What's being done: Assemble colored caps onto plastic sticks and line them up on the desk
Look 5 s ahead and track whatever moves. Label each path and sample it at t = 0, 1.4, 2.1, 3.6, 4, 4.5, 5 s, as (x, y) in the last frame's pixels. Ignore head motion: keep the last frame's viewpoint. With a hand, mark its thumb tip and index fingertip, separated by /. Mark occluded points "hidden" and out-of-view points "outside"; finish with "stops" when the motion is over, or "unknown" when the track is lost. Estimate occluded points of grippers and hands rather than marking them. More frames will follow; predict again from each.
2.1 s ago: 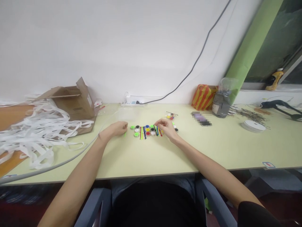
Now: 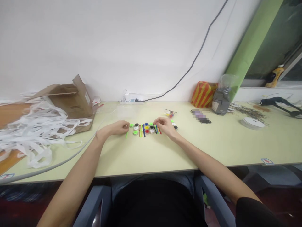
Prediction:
yellow round cap: (168, 114) (168, 114) hidden (151, 117) (149, 123) (151, 125) (130, 117)
yellow plastic stick: hidden hidden hidden (153, 118) (151, 122) (154, 121) (160, 116)
left hand: (127, 131)/(125, 131) (126, 127)/(128, 127) (127, 127)/(124, 129) (146, 123)/(145, 114) (150, 127)/(151, 122) (152, 128)/(151, 128) (133, 120)/(133, 117)
right hand: (157, 125)/(153, 125) (157, 124)/(154, 125) (162, 118)/(159, 117) (153, 116)/(154, 117) (151, 123)/(152, 124) (152, 125)/(154, 125) (159, 117)/(162, 118)

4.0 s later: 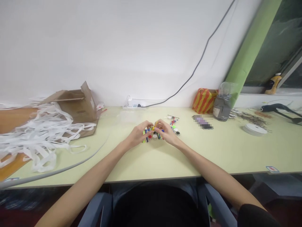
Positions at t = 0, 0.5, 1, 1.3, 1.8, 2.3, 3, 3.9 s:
yellow round cap: (153, 128) (155, 130) (134, 122) (135, 126) (133, 129) (134, 133) (134, 134) hidden
yellow plastic stick: (155, 127) (157, 126) (163, 121) (165, 120) (166, 120) (166, 120) (166, 119) (161, 124)
left hand: (153, 132)/(154, 127) (156, 133)/(155, 133) (136, 125)/(136, 122) (137, 128)/(137, 127) (134, 131)/(134, 130) (134, 135)/(134, 133) (134, 136)/(134, 134) (149, 129)/(149, 131)
right hand: (154, 128)/(156, 129) (156, 129)/(158, 130) (162, 122)/(165, 123) (163, 121)/(166, 122) (163, 121)/(167, 122) (164, 120)/(167, 122) (164, 120)/(166, 121) (158, 126)/(159, 128)

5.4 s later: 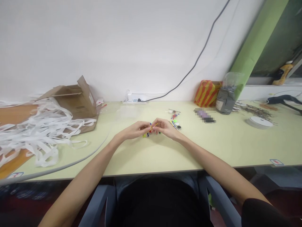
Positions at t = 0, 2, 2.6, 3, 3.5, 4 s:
yellow plastic stick: (154, 126) (129, 132) stops
red round cap: (175, 116) (175, 116) (175, 116) (174, 114) (174, 110) (149, 120)
red plastic stick: hidden hidden hidden hidden (176, 111) (153, 122)
left hand: (152, 129)/(150, 134) (128, 130)/(125, 132) (133, 120)/(131, 125) (135, 120)/(133, 124) (136, 118)/(134, 123) (152, 128)/(152, 123)
right hand: (152, 128)/(153, 126) (160, 125)/(158, 126) (178, 114)/(175, 111) (175, 116)/(171, 115) (173, 112)/(170, 112) (152, 123)/(152, 125)

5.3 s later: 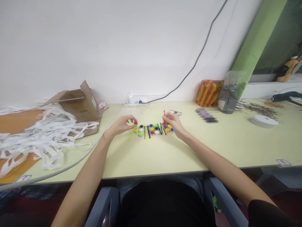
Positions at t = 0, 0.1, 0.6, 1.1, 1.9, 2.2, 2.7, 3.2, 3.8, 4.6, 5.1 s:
red round cap: (135, 123) (136, 125) (135, 133) (136, 134) hidden hidden hidden hidden hidden (135, 134) (135, 134)
red plastic stick: (164, 116) (165, 116) (166, 115) (166, 115) (164, 117) (158, 124) (155, 125) (153, 129) (153, 130) (129, 131) (128, 133)
left hand: (136, 126)/(137, 124) (137, 128)/(137, 127) (136, 136)/(136, 135) (136, 137)/(137, 136) (138, 135)/(138, 133) (148, 126)/(149, 128) (153, 131)/(150, 134) (153, 131)/(148, 134) (154, 131)/(152, 135) (128, 131)/(124, 132) (130, 134)/(124, 134)
right hand: (163, 117)/(165, 120) (163, 116)/(165, 119) (164, 115)/(166, 118) (164, 115)/(166, 118) (162, 118)/(163, 121) (157, 125)/(157, 127) (157, 125)/(157, 124) (154, 131)/(154, 130) (155, 127)/(155, 126) (160, 123)/(159, 120) (160, 123)/(159, 122)

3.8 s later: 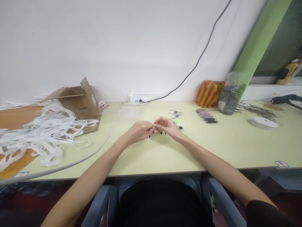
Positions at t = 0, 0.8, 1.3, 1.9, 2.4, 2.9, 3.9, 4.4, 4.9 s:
red plastic stick: (153, 129) (129, 129) (128, 132) stops
white round cap: (172, 112) (172, 112) (172, 112) (172, 112) (173, 110) (173, 110) (154, 123) (150, 124) (153, 122)
white plastic stick: hidden hidden hidden hidden hidden (171, 109) (156, 121) (159, 120) (163, 121)
left hand: (154, 130)/(152, 133) (128, 129)/(124, 131) (129, 132)/(124, 132) (131, 131)/(124, 131) (129, 131)/(123, 131) (130, 128)/(125, 131) (154, 127)/(153, 125) (152, 126)/(152, 125) (153, 124)/(154, 122)
right hand: (155, 125)/(155, 125) (160, 122)/(159, 119) (161, 122)/(159, 121) (161, 123)/(159, 122) (169, 116)/(167, 112) (174, 111)/(171, 110) (153, 123)/(156, 125) (158, 121)/(160, 122) (155, 122)/(156, 125)

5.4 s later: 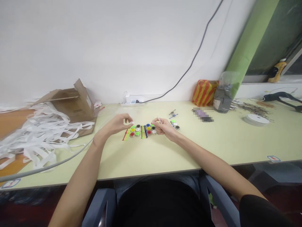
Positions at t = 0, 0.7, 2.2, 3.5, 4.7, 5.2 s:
white round cap: (131, 123) (123, 127) (124, 128) hidden hidden hidden
white plastic stick: (159, 120) (159, 121) (153, 125) (125, 133) hidden hidden
left hand: (133, 124)/(132, 124) (124, 128)/(125, 128) (152, 130)/(150, 135) (128, 133)/(125, 135) (137, 123)/(136, 127) (137, 123)/(136, 127)
right hand: (152, 123)/(155, 125) (152, 124)/(155, 125) (151, 124)/(153, 126) (154, 121)/(154, 124) (176, 114)/(171, 110) (173, 110)/(170, 112)

